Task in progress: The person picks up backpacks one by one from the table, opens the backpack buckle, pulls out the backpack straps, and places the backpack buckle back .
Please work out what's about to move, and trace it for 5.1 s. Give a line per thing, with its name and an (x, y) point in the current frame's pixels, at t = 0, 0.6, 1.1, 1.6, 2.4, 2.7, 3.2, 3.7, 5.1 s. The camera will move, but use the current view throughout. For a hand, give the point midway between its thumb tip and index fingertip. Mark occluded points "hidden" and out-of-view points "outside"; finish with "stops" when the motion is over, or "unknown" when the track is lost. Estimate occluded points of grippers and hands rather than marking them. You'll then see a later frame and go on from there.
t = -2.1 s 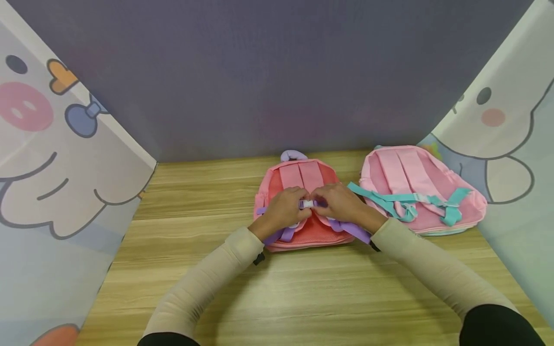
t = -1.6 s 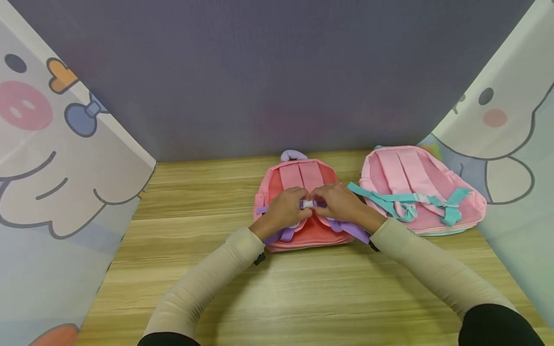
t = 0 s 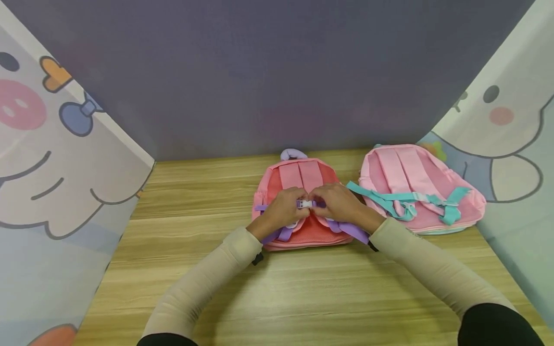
left hand: (307, 208) (306, 207) (299, 208) (292, 209) (297, 214) (297, 214) (299, 212) (301, 211) (295, 210)
right hand: (310, 206) (311, 206) (313, 205) (320, 204) (319, 214) (318, 214) (313, 209) (303, 209) (301, 211)

